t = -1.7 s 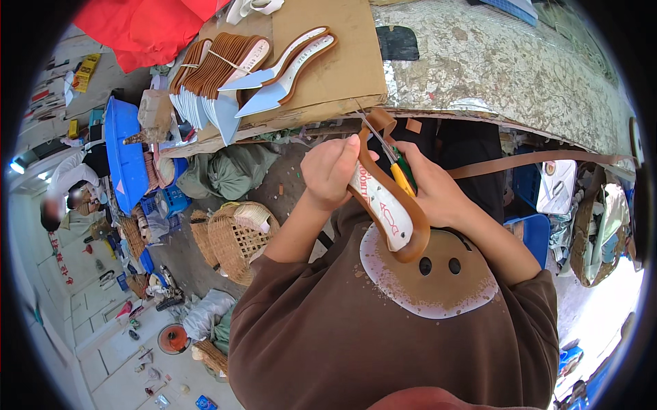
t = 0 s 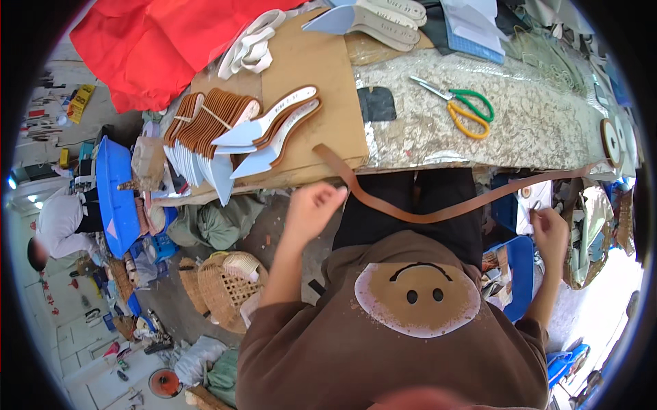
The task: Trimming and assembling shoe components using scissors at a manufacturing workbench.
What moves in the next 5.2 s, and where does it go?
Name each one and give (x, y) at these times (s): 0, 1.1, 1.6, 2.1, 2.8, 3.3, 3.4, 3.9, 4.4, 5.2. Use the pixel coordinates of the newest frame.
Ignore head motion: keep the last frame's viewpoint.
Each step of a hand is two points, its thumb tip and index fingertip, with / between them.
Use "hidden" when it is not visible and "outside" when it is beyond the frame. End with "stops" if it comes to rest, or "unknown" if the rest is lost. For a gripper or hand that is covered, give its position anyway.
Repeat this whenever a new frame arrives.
long brown edging strip: (452, 212) (438, 212) (402, 165) (453, 177) (397, 197) (409, 199) (385, 159) (438, 170) stops
white and blue insole: hidden (367, 13) (375, 107) (370, 136) (361, 133) (374, 123) (374, 123) (393, 127) (389, 118) (399, 122)
white and blue insole: hidden hidden (354, 107) (376, 34) (366, 58) stops
left hand: (339, 187)/(332, 193) (357, 191)/(365, 194) (361, 122)/(350, 107) (356, 139)/(353, 136) (374, 167)/(381, 172) (408, 168)/(413, 178) (416, 174)/(415, 175) (395, 132)/(383, 98) (365, 114)/(354, 113) (376, 121)/(375, 103)
right hand: (533, 216)/(538, 208) (392, 35)/(388, 6) (380, 124)/(395, 115) (388, 48)/(387, 50) (392, 147)/(383, 128) (402, 168)/(406, 151) (397, 177)/(410, 154) (455, 110)/(444, 110) (408, 98)/(405, 101) (395, 108)/(388, 104)

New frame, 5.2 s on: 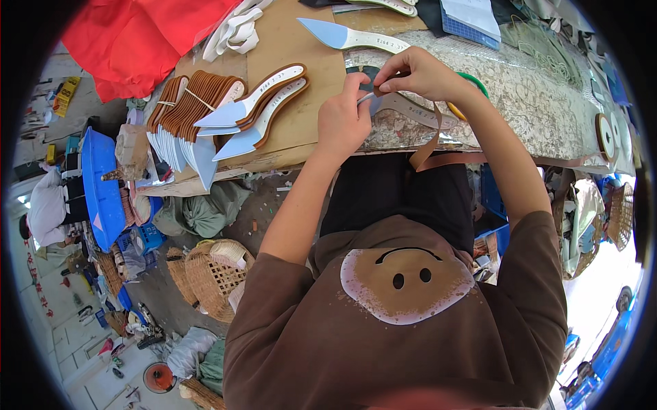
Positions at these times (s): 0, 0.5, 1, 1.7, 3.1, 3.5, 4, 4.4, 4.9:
long brown edging strip: (425, 154) (421, 155) (422, 157) (443, 154) (500, 171) (501, 157) (513, 170) (520, 194) (508, 177)
white and blue insole: (390, 102) (396, 107) (391, 104) (419, 114) (363, 169) (386, 175) (400, 170) (360, 193) (380, 164)
left hand: (366, 102)/(365, 84) (375, 105)/(375, 102) (385, 95)/(382, 95) (404, 106)/(415, 104) (340, 140)/(343, 111) (388, 124)/(393, 131) (425, 170)/(423, 157) (407, 176)/(405, 164) (393, 174)/(406, 172)
right hand: (386, 89)/(378, 85) (395, 89)/(400, 90) (405, 102)/(412, 99) (438, 116)/(445, 109) (379, 151)/(389, 144) (396, 163)/(408, 153) (422, 175)/(425, 162) (431, 179)/(423, 163) (414, 172)/(423, 168)

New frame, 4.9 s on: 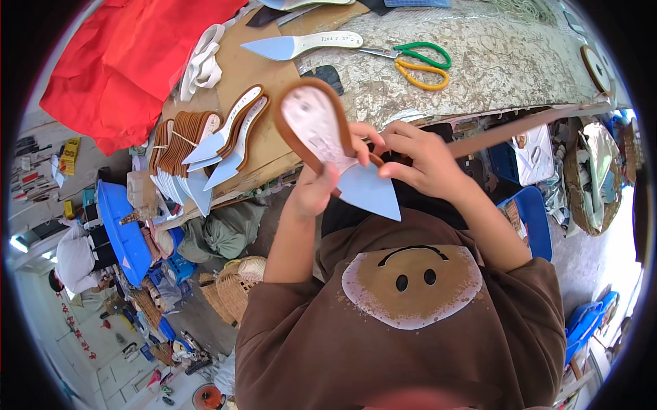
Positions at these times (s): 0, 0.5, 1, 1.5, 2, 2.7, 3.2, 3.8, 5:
green and yellow scissors: (410, 61) (405, 59) (395, 190) (377, 196) (437, 65) (451, 62) stops
long brown edging strip: (488, 138) (398, 189) (418, 153) (433, 145) (413, 151) (436, 142) (439, 138) (447, 138) (429, 110)
white and blue insole: (339, 159) (260, 234) (274, 161) (362, 227) (301, 192) (286, 143) (223, 125) stops
white and blue insole: (302, 44) (302, 44) (302, 44) (302, 44) (302, 44) (302, 44) (302, 44) (311, 40) (356, 92)
left hand: (338, 168)/(366, 160) (242, 224)/(269, 235) (273, 159)/(278, 152) (344, 194)/(333, 182) (308, 189)/(305, 178) (312, 123)/(292, 126) (339, 183)/(331, 178) (297, 30)/(289, 26) (338, 92)/(331, 76)
right hand: (380, 159)/(393, 151) (429, 71)/(420, 53) (391, 210)/(382, 157) (365, 219)/(369, 176) (412, 96)/(416, 81) (365, 169)/(379, 167) (373, 164)/(378, 160) (369, 144)/(370, 157) (346, 80)/(342, 75)

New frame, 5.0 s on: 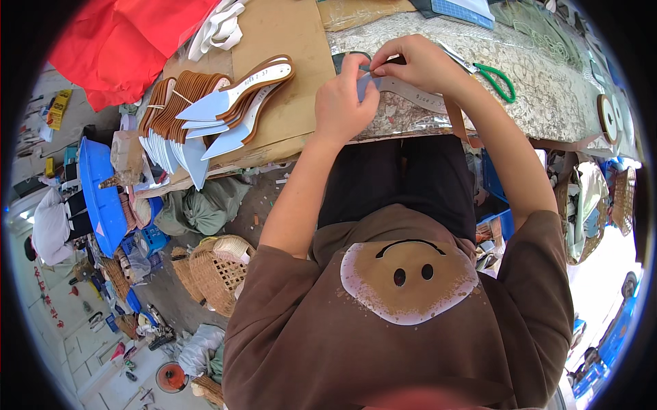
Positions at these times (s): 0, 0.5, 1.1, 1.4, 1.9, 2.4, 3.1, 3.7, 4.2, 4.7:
long brown edging strip: (456, 121) (455, 130) (462, 137) (475, 140) (548, 146) (437, 140) (509, 158) (527, 156) (534, 169) (540, 147)
white and blue insole: (390, 87) (389, 91) (399, 86) (418, 95) (450, 121) (376, 186) (409, 169) (453, 146) (431, 176) (424, 159)
left hand: (368, 82)/(366, 65) (371, 83)/(370, 80) (382, 76)/(392, 70) (401, 86)/(411, 81) (434, 128)/(416, 114) (390, 171)/(369, 159) (414, 102)/(418, 104) (445, 137)/(441, 121) (421, 149)/(418, 132) (415, 155)/(410, 143)
right hand: (380, 73)/(375, 66) (399, 86)/(407, 86) (427, 87)/(423, 80) (436, 93)/(439, 88) (457, 109)/(478, 111) (447, 129)/(459, 141) (414, 123)/(423, 117) (432, 150)/(440, 142) (447, 149)/(439, 130) (462, 108)/(451, 101)

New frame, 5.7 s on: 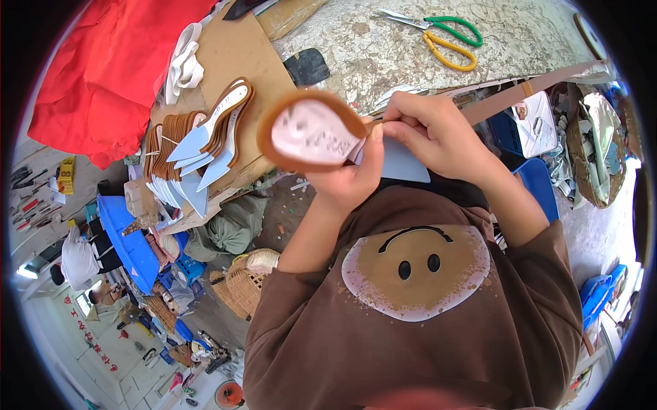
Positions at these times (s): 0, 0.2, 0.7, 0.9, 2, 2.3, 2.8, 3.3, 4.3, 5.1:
green and yellow scissors: (439, 36) (439, 36) (429, 32) (448, 32) (386, 171) (415, 42) (430, 27) stops
long brown edging strip: (500, 100) (505, 101) (406, 155) (370, 157) (446, 116) stops
white and blue insole: (347, 143) (355, 132) (244, 220) (245, 194) (298, 190) (293, 173) (317, 169) (198, 125) (187, 133) (187, 133)
stack of white and blue insoles: hidden hidden hidden hidden hidden hidden outside outside (289, 11) (260, 19)
left hand: (379, 132)/(363, 114) (371, 158)/(385, 129) (245, 225)/(263, 218) (249, 199)/(263, 189) (313, 174)/(301, 160) (314, 158)/(311, 154) (300, 162)/(320, 152) (231, 90)/(219, 83) (291, 11)/outside outside
right hand: (388, 132)/(396, 124) (390, 144)/(396, 126) (457, 41)/(446, 20) (464, 39)/(451, 16) (382, 195)/(377, 162) (424, 66)/(421, 48) (351, 170)/(358, 174) (416, 49)/(420, 20) (428, 40)/(437, 15) (438, 42)/(443, 20)

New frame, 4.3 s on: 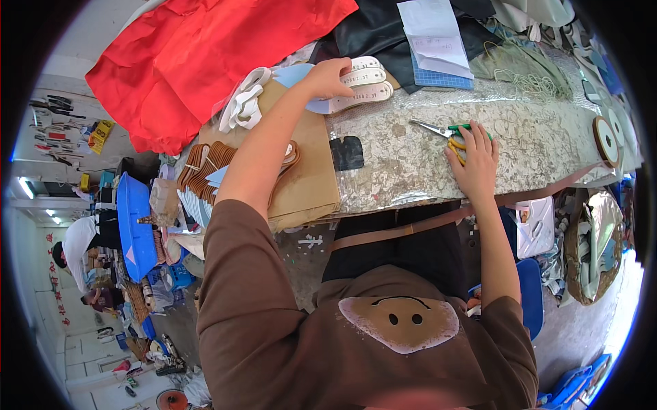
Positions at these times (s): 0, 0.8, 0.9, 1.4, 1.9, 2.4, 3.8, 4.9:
long brown edging strip: (436, 221) (436, 221) (436, 221) (436, 221) (462, 233) (485, 231) (439, 232) (439, 232)
white and blue insole: (344, 69) (320, 42) (354, 105) (353, 141) (353, 141) (353, 141) (353, 141) (359, 142)
stack of white and blue insoles: (347, 92) (324, 93) stops
short brown edging strip: hidden hidden hidden hidden hidden hidden (258, 276) (360, 256)
left hand: (349, 93)/(344, 76) (348, 50)/(340, 24) (378, 118)/(369, 83) (378, 240)/(377, 227) (361, 252)/(355, 250) (380, 255)/(374, 254) (211, 290)/(228, 281) (336, 134)/(329, 127)
right hand: (451, 150)/(465, 128) (459, 153)/(468, 134) (457, 152)/(462, 140) (465, 233)/(468, 229) (393, 254)/(408, 251) (443, 260)/(446, 256) (345, 231)/(349, 229) (358, 246)/(354, 241)

